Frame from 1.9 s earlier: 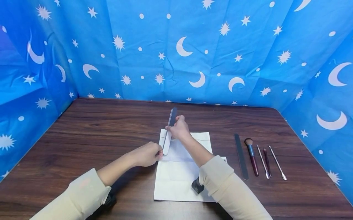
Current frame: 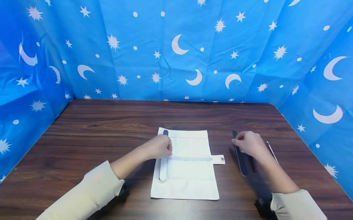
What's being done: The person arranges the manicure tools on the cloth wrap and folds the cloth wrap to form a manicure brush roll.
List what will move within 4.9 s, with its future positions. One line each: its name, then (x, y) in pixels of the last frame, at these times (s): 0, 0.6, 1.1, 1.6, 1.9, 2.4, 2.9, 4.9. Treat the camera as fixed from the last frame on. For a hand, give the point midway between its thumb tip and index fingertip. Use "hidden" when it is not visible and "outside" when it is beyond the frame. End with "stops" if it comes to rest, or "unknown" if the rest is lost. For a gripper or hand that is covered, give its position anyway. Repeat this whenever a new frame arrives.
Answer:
black nail file: (240, 154) (239, 153) (238, 151) (226, 140) (204, 131) (181, 135) (182, 144) (181, 161)
red-handled brush: (254, 164) (254, 164) (254, 164) (254, 164) (254, 164) (254, 164) (254, 164) (251, 152)
left hand: (173, 154) (173, 157) (175, 156) (177, 155) (179, 155) (178, 155) (176, 155) (186, 155)
right hand: (234, 142) (240, 151) (240, 149) (228, 135) (206, 125) (185, 126) (186, 137) (254, 146)

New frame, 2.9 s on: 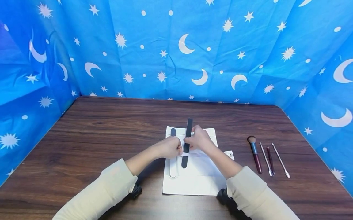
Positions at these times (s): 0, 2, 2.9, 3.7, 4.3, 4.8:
black nail file: (187, 143) (186, 161) stops
red-handled brush: (255, 154) (256, 154) (240, 138) (197, 136) (196, 149) (197, 151)
left hand: (180, 154) (191, 154) stops
right hand: (191, 136) (260, 148) (241, 132) (201, 130) (199, 142) (199, 140)

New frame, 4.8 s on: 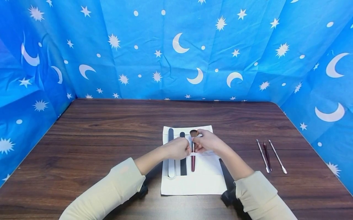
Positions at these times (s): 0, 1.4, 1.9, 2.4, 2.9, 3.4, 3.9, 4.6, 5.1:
red-handled brush: (194, 150) (193, 162) stops
slim silver cuticle tool: (263, 156) (263, 156) (263, 156) (248, 142) (206, 133) (200, 148) (200, 154) (201, 162) (201, 162)
left hand: (188, 152) (194, 153) (196, 156) (195, 154) (195, 154) (194, 153) (194, 152) (195, 152) (202, 155)
right hand: (195, 139) (262, 146) (264, 151) (248, 135) (211, 125) (202, 140) (201, 144) (215, 139) (271, 146)

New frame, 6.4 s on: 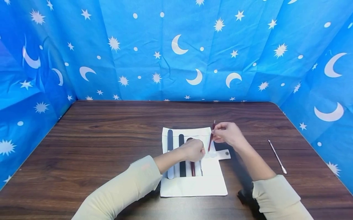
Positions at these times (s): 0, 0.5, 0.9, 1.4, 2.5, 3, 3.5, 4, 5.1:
dark red cuticle trimmer: (211, 136) (207, 146) (206, 151) (207, 156) (209, 159) stops
silver cuticle pusher: (277, 156) (277, 156) (277, 156) (277, 156) hidden (241, 146) (221, 136) (215, 140) (214, 153)
left hand: (202, 154) (202, 154) (202, 154) (201, 154) (205, 156) (209, 155) stops
right hand: (216, 132) (209, 140) (207, 141) (208, 146) unknown

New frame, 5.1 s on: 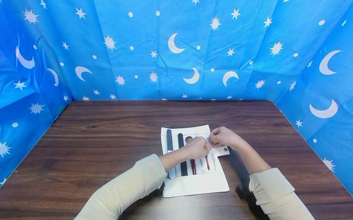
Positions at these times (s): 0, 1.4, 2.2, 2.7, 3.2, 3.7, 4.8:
white cloth wrap: (192, 161) (199, 155) (194, 153) (193, 152) (192, 145) stops
silver cuticle pusher: (211, 151) (190, 134) stops
left hand: (208, 152) (162, 146) (161, 172) (161, 169) (164, 143) (163, 144) (165, 140)
right hand: (211, 138) (232, 143) (215, 134) (227, 177) (225, 146) (222, 145) (220, 152)

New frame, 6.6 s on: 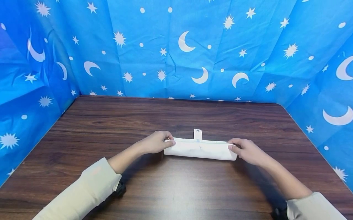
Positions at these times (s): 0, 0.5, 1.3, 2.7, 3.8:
left hand: (177, 143) (177, 139) (179, 137) (196, 143) (195, 143)
right hand: (229, 146) (228, 143) (228, 143) (203, 130) (204, 143)

